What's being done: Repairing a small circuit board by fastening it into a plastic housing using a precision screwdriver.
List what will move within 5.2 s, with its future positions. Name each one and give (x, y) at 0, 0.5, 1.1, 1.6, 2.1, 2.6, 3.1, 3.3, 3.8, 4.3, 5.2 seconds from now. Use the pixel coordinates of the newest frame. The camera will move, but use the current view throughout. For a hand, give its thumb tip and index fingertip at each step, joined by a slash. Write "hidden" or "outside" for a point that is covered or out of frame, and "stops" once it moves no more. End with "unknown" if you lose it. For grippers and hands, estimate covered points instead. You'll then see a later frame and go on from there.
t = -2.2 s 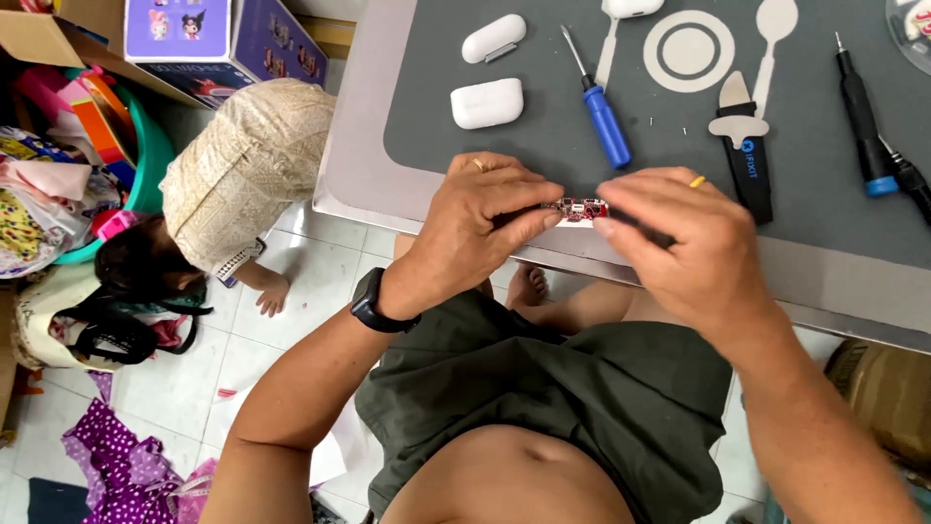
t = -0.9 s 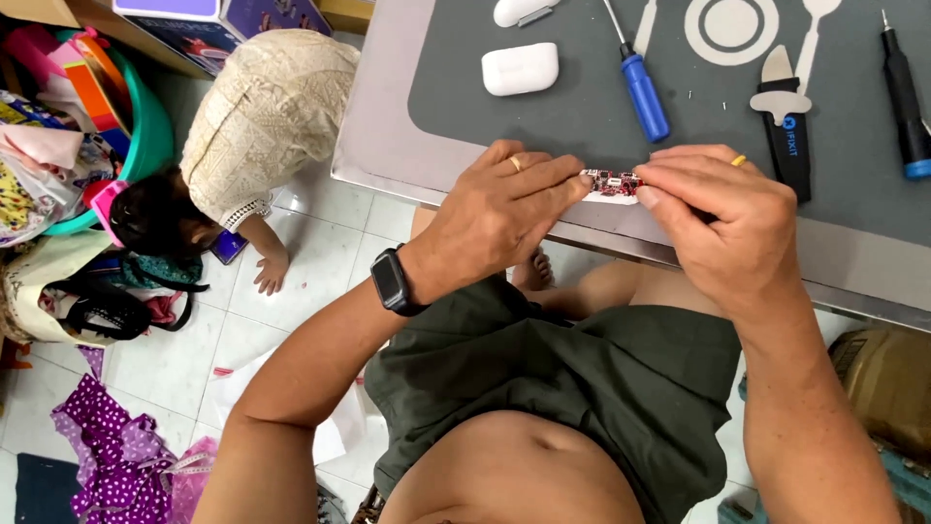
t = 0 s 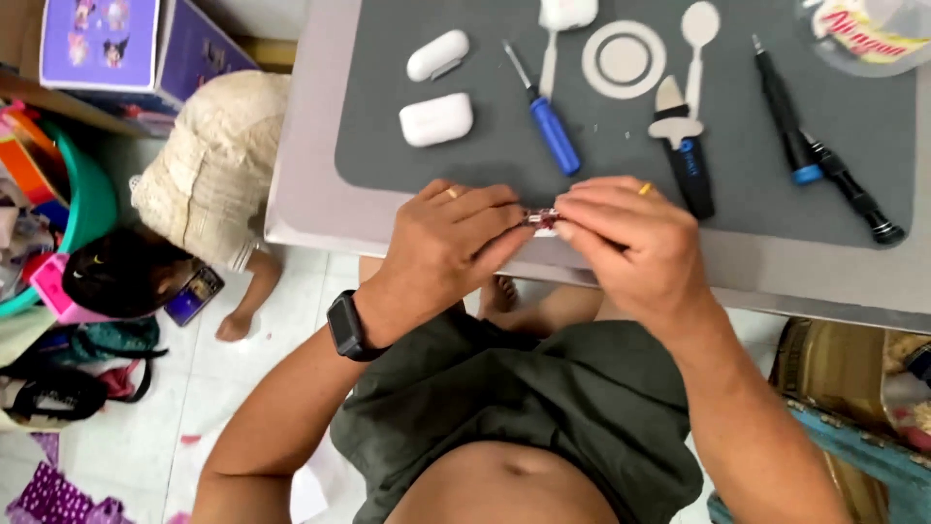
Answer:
red circuit board in white plastic housing: (543, 220) (541, 213) (533, 215) (525, 199) (522, 200) (519, 201) (521, 198) (521, 197) (523, 201) (537, 202) (532, 206)
black precision screwdriver with silver rings: (850, 191) (850, 191) (850, 191) outside (881, 135) (684, 22) (668, 24) (669, 24) (631, 74) (684, 170) (652, 222)
tiny silver screw: (627, 134) (627, 134) (627, 134) (627, 134) (627, 134) (627, 134) (627, 134) (619, 135) (585, 169) (561, 201) (553, 209)
left hand: (528, 235)/(523, 220) (528, 215)/(528, 206) (524, 220)/(531, 196) (517, 204)/(521, 189) (514, 205)/(520, 184) (511, 207)/(519, 184) (515, 204)/(520, 182) (513, 204)/(521, 182) (517, 207)/(523, 185) (527, 207)/(538, 190) (534, 216)/(539, 195)
right hand: (569, 214)/(563, 201) (799, 179)/(810, 155) (874, 220)/(894, 156) (896, 222)/(910, 207) outside (734, 14)/(763, 2) (683, 47)/(701, 33) (683, 45)/(701, 34) (703, 116)/(716, 100) (655, 229)/(685, 219) (615, 254)/(648, 265)

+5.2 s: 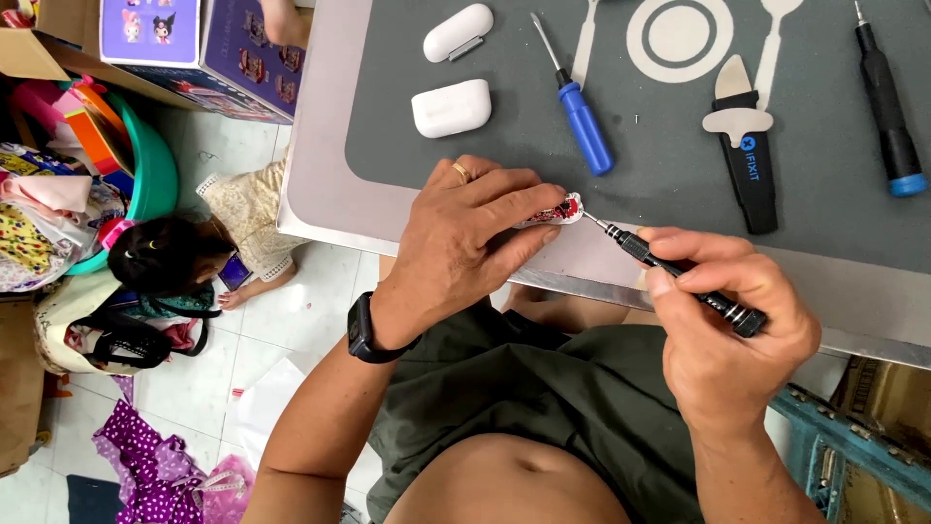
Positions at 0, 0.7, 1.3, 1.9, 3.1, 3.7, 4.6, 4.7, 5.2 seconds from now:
black precision screwdriver with silver rings: (678, 272) (677, 270) (675, 275) (675, 277) (647, 170) (610, 181) (623, 185) stops
left hand: (555, 223)/(562, 199) (560, 225)/(562, 199) (567, 231)/(576, 195) (564, 227)/(581, 191) (544, 213)/(567, 186) (539, 210)/(561, 183) (536, 212)/(557, 187) (537, 213)/(555, 188) (524, 226)/(552, 181)
right hand: (649, 271)/(686, 290) (651, 267)/(682, 290) (655, 270)/(678, 298) (656, 267)/(696, 268) (606, 187)/(627, 145) (592, 198)/(666, 167) (589, 202)/(665, 167) (574, 200)/(675, 170) (574, 189)/(682, 177)

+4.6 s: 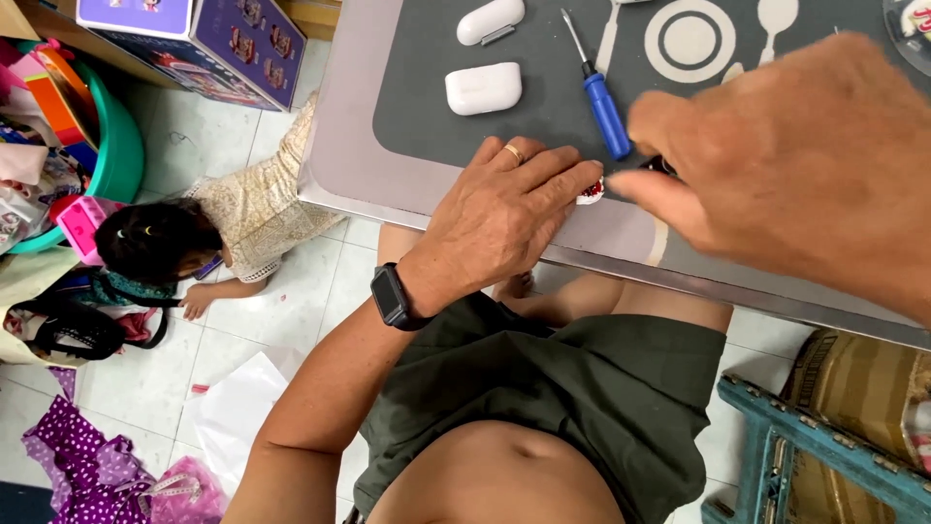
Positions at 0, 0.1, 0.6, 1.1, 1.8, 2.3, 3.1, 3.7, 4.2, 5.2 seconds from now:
red circuit board in white plastic housing: (588, 191) (586, 194) (578, 193) (569, 199) (574, 198) (574, 200) (579, 203) (577, 184) (576, 200) (560, 180)
black precision screwdriver with silver rings: (658, 166) (658, 159) (657, 160) (665, 141) (651, 159) (660, 161) (649, 153) (795, 174) (799, 116) (777, 125)
left hand: (570, 191)/(594, 166) (571, 192)/(593, 167) (563, 201)/(591, 161) (550, 191)/(570, 188) (555, 196)/(571, 192) (554, 199)/(571, 192) (559, 201)/(574, 196) (574, 188)/(551, 199) (577, 207)/(580, 189) (553, 191)/(573, 171)
right hand: (623, 182)/(698, 150) (609, 179)/(707, 153) (608, 170)/(712, 160) (628, 150)/(704, 146) (624, 150)/(722, 143) (664, 162)/(701, 147) (629, 165)/(684, 150) (811, 180)/(824, 173) (823, 108)/(805, 113) (801, 108)/(786, 125)

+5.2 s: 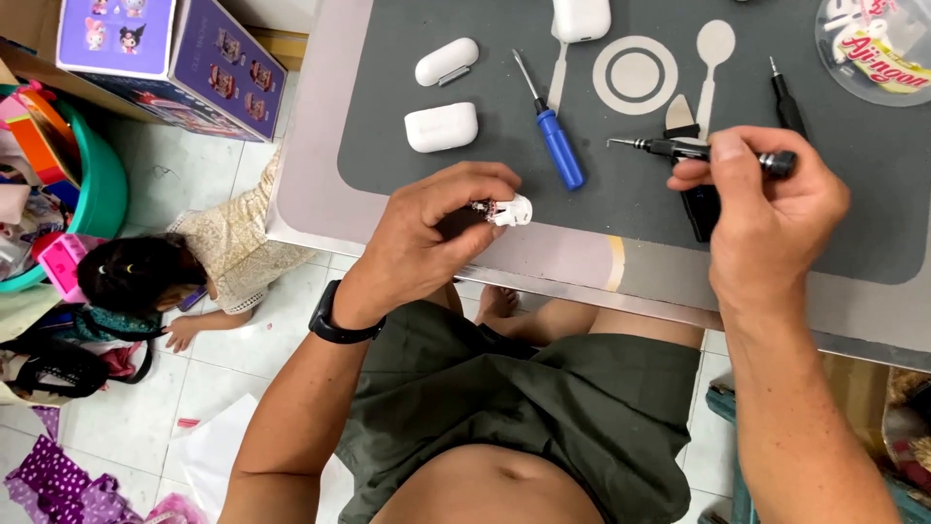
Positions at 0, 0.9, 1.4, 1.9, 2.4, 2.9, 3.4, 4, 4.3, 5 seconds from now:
red circuit board in white plastic housing: (503, 211) (522, 225) (522, 227) (523, 227) (522, 227) (522, 227) (523, 228) (537, 233) (540, 232) (519, 235)
black precision screwdriver with silver rings: (704, 153) (658, 266) (645, 264) (643, 264) (645, 266) (642, 268) (640, 271) (637, 271) (639, 272) (645, 269)
tiny silver screw: (608, 143) (556, 227) (551, 228) (550, 228) (550, 226) (550, 226) (551, 229) hidden hidden hidden
left hand: (498, 221)/(514, 203) (526, 234)/(542, 215) (528, 237)/(545, 214) (528, 238)/(544, 215) (527, 236)/(544, 214) (527, 235)/(545, 212) (529, 238)/(546, 212) (536, 233)/(559, 212) (533, 229)/(553, 216) (521, 246)/(548, 204)
right hand: (722, 137)/(713, 152) (651, 266)/(664, 256) (633, 263)/(646, 250) (628, 260)/(642, 252) (632, 261)/(646, 253) (629, 263)/(640, 259) (628, 262)/(636, 263) (625, 260)/(633, 268) (629, 262)/(636, 267) (643, 257)/(646, 262)

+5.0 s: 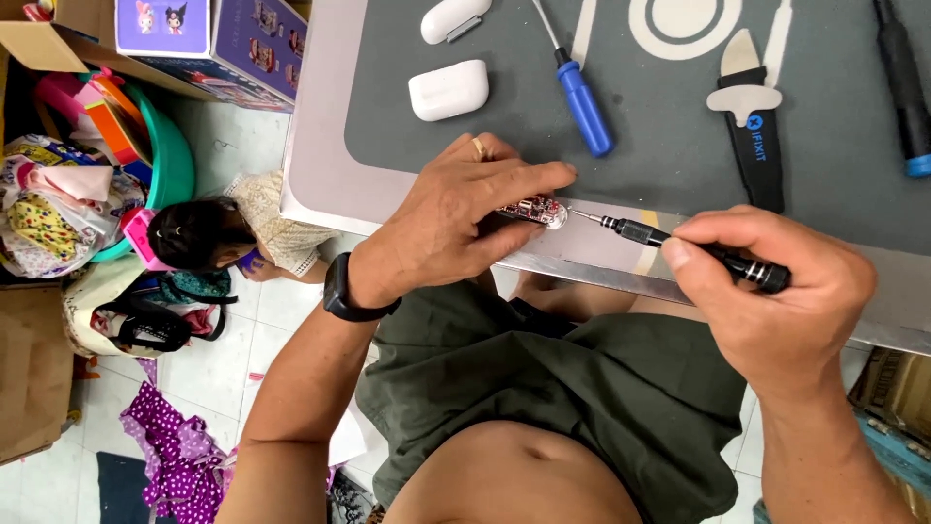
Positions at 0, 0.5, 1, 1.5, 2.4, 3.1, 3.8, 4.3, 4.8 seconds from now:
red circuit board in white plastic housing: (534, 210) (538, 206) (526, 191) (536, 201) (531, 190) (529, 185) (534, 185) stops
black precision screwdriver with silver rings: (684, 247) (679, 237) (674, 237) (677, 240) (693, 244) (704, 248) stops
left hand: (538, 221)/(564, 173) (524, 203)/(576, 180) (534, 209)/(568, 203) (551, 206)/(568, 188) (565, 217)/(561, 198) (577, 200)/(570, 214) (580, 208)/(569, 213) stops
right hand: (682, 233)/(684, 239) (677, 222)/(680, 225) (668, 219)/(669, 227) (673, 220)/(675, 226) (698, 226)/(694, 228) (710, 227)/(706, 237) (703, 236)/(697, 238) (710, 239)/(706, 242) (710, 242)/(705, 243)

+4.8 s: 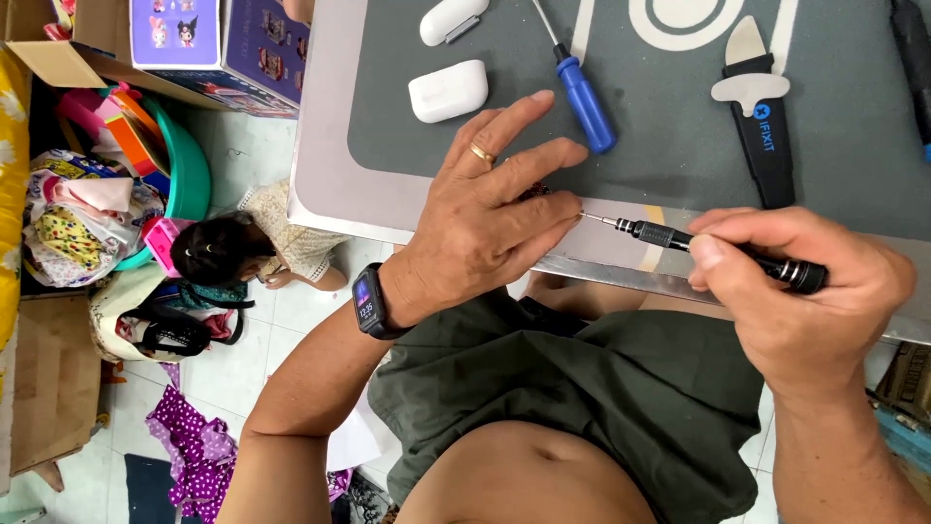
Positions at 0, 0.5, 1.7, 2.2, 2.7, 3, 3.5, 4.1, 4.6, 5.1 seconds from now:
red circuit board in white plastic housing: (535, 189) (519, 177) (522, 196) (521, 197) (521, 197) (521, 198) (522, 198) (522, 199) (521, 198) (516, 194)
black precision screwdriver with silver rings: (706, 247) (691, 244) (597, 202) (593, 201) (595, 201) (591, 201) (593, 196) stops
left hand: (577, 205)/(569, 210) (566, 188)/(550, 213) (543, 211)/(524, 140) (540, 209)/(524, 139) (540, 210)/(523, 141) (541, 211)/(525, 141) (539, 211)/(527, 143) (540, 214)/(528, 143) (539, 215)/(528, 145) (536, 212)/(540, 173)
right hand: (712, 237)/(707, 239) (669, 237)/(691, 224) (584, 185)/(578, 215) (582, 185)/(577, 215) (574, 178)/(586, 220) (583, 181)/(583, 212) (579, 177)/(579, 201) (571, 167)/(591, 188) (583, 166)/(591, 189) (578, 173)/(583, 188)

